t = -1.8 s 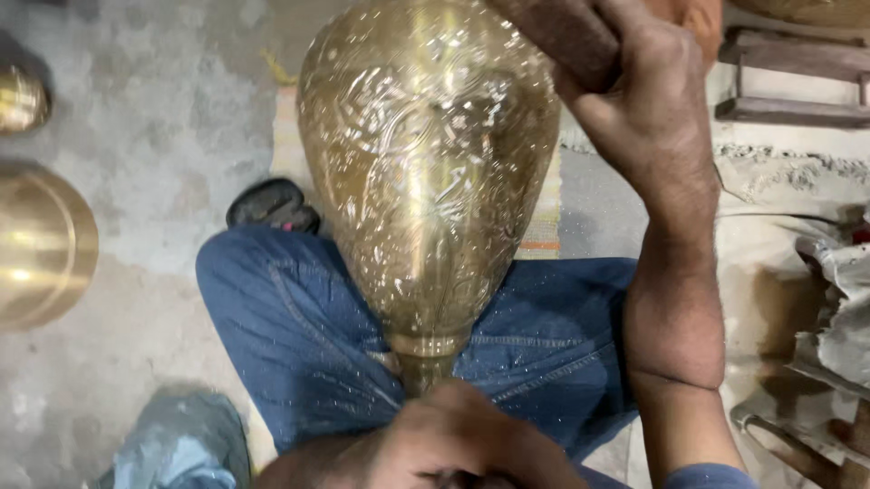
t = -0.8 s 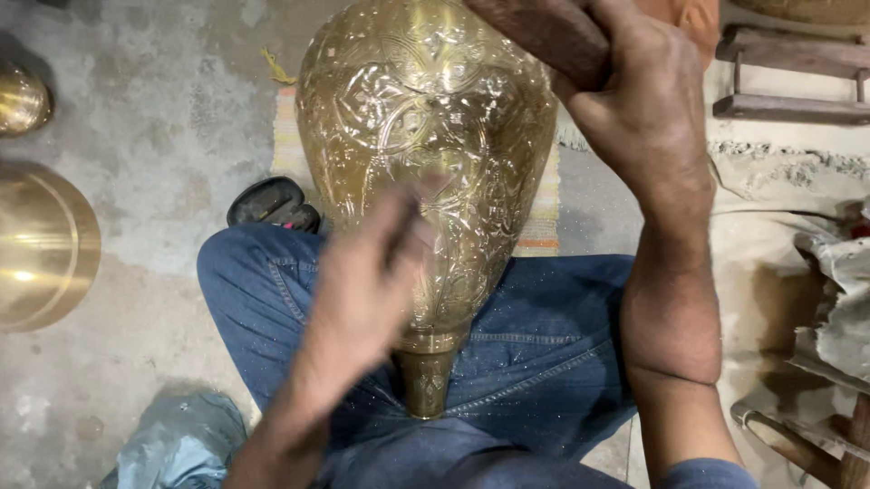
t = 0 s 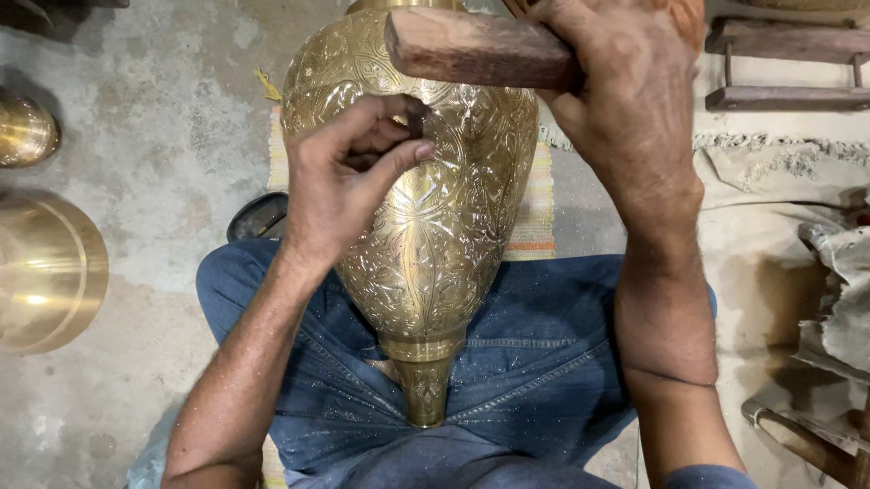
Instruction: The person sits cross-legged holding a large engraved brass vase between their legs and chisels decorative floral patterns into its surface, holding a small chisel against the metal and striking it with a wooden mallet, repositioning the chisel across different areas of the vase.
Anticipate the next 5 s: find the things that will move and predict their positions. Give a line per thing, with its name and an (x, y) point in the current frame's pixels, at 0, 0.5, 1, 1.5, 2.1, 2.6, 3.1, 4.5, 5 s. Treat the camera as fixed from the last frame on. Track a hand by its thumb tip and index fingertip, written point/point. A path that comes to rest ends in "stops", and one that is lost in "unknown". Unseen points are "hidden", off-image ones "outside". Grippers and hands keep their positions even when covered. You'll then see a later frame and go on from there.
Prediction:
small metal chisel: (416, 125) (419, 122) (421, 117) (417, 117) (419, 130) (420, 127) (422, 123) (289, 125) (316, 118)
wooden mallet stick: (530, 57) (545, 68) (531, 58) (550, 39) (521, 82) (522, 84) (514, 73) (553, 49) (549, 21)
left hand: (424, 149)/(414, 114) (424, 146)/(414, 112) (423, 144)/(412, 113) (421, 148)/(409, 109) (427, 152)/(411, 123) (426, 149)/(411, 127) (425, 150)/(412, 128) (300, 123)/(310, 112) (338, 131)/(319, 114)
right hand: (547, 64)/(547, 20) (539, 64)/(555, 23) (535, 68)/(549, 44) (524, 69)/outside (521, 81)/(534, 55) (533, 83)/(535, 52) (517, 92)/(529, 37) (518, 48)/(528, 72) (542, 56)/outside

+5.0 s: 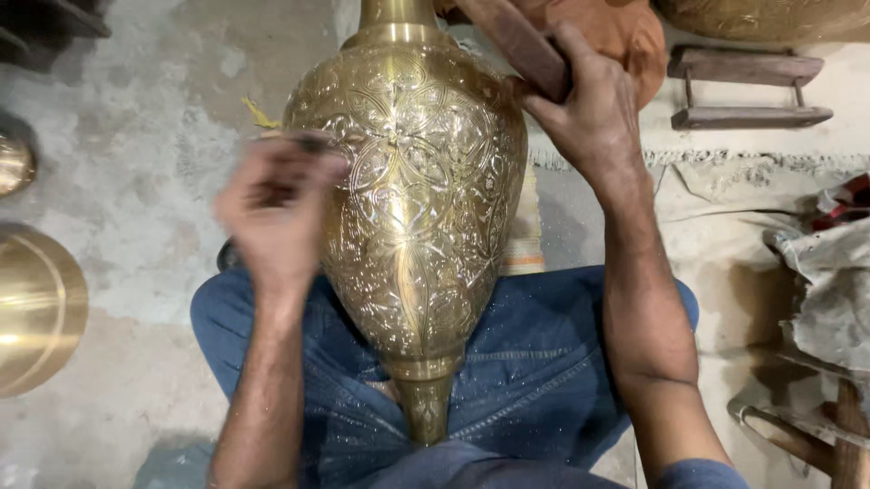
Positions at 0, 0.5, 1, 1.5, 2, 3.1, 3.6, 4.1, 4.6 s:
small metal chisel: (313, 144) (417, 143) stops
wooden mallet stick: (530, 52) (515, 81) (521, 111) (516, 108) (518, 99) (515, 105) (505, 80) (515, 69) (519, 108)
left hand: (335, 156)/(316, 141) (418, 170)/(409, 138) (417, 168)/(404, 143) (418, 171)/(404, 149) (417, 167)/(405, 148) (415, 167)/(406, 149) (418, 166)/(411, 130) (415, 164)/(404, 138) (415, 165)/(404, 144)
right hand: (524, 83)/(547, 29) (517, 101)/(514, 49) (511, 96)/(522, 82) (513, 117)/(525, 77) (516, 116)/(526, 77) (510, 110)/(517, 70) (517, 105)/(528, 82) (509, 115)/(524, 81) (519, 109)/(521, 73)

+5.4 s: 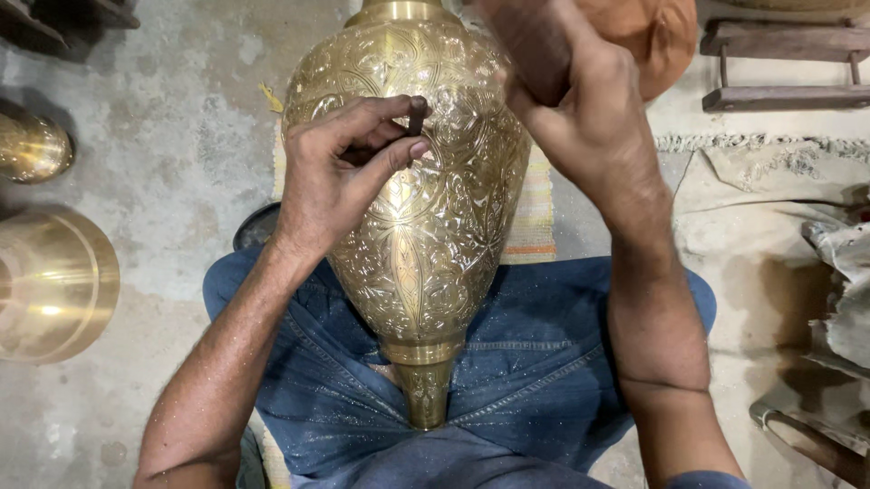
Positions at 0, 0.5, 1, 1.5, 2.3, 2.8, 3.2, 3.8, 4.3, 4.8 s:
small metal chisel: (416, 120) (415, 120) (414, 124) (414, 129) (411, 124) (409, 123) (410, 130) (412, 130) (409, 130) (398, 134)
wooden mallet stick: (534, 48) (525, 53) (507, 88) (518, 95) (506, 64) (523, 51) (516, 94) (514, 97) (514, 93) (501, 78)
left hand: (417, 148)/(411, 111) (418, 150)/(409, 122) (417, 152)/(408, 122) (417, 153)/(405, 128) (414, 149)/(405, 113) (414, 148)/(402, 113) (413, 154)/(400, 130) (413, 148)/(408, 120) (413, 153)/(403, 128) (402, 159)/(396, 125)
right hand: (525, 90)/(537, 60) (515, 97)/(523, 52) (517, 104)/(524, 53) (533, 94)/(527, 62) (512, 94)/(519, 62) (517, 95)/(522, 60) (508, 93)/(518, 61) (515, 100)/(522, 75) (515, 89)/(527, 69) (508, 116)/(516, 83)

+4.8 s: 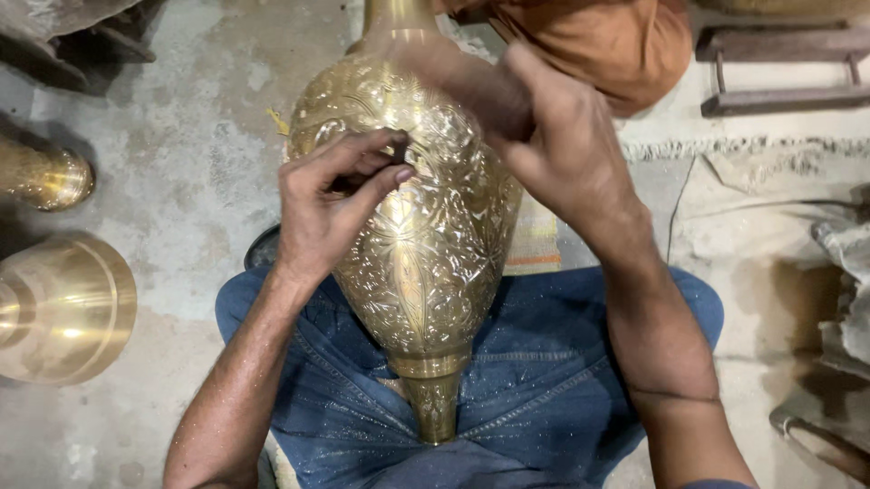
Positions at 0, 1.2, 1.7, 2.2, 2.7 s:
small metal chisel: (400, 152) (411, 172) (418, 163) (375, 172) (273, 172)
wooden mallet stick: (496, 95) (496, 126) (526, 121) (528, 103) (542, 61)
left hand: (404, 176)/(397, 144) (419, 193)/(410, 164) (414, 185)/(398, 165) (386, 189)/(363, 159) (288, 173)/(262, 157)
right hand: (505, 131)/(511, 100) (505, 125)/(505, 99) (528, 118)/(535, 89) (533, 114)/(529, 73) (539, 97)/(549, 55)

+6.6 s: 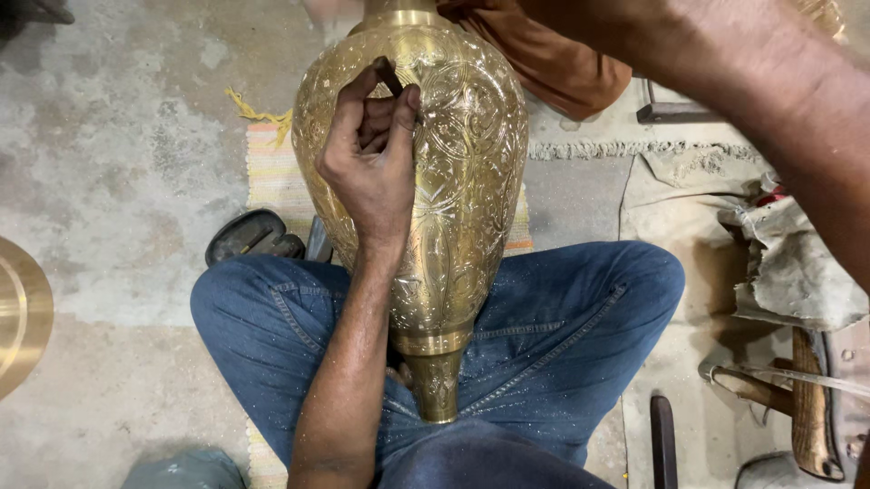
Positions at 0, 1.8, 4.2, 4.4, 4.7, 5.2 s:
small metal chisel: (396, 87) (404, 96) (411, 96) stops
left hand: (406, 102)/(379, 71) (413, 102)/(395, 77) (422, 108)/(401, 74) stops

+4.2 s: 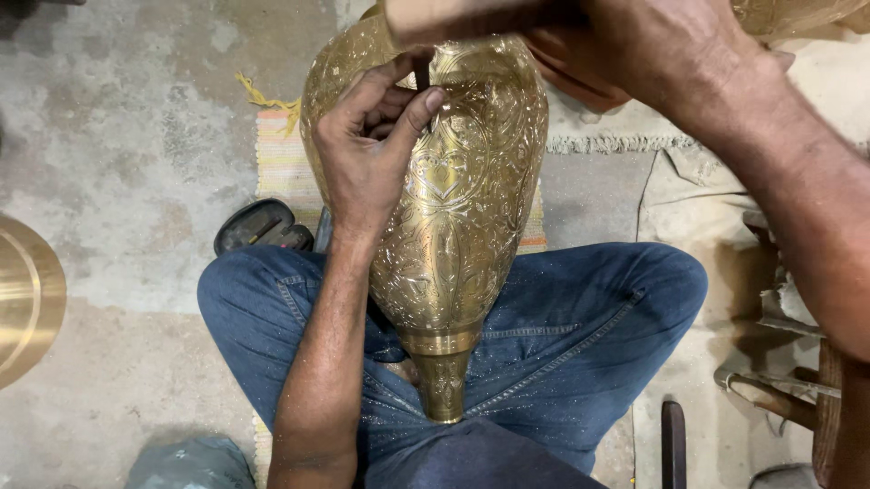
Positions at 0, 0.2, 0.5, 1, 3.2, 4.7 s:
wooden mallet stick: hidden hidden hidden hidden (547, 45) (573, 4)
left hand: (435, 98)/(414, 62) (434, 98)/(414, 63) (438, 95)/(421, 59) (438, 97)/(421, 61) (447, 88)/(430, 53) (433, 106)/(416, 67)

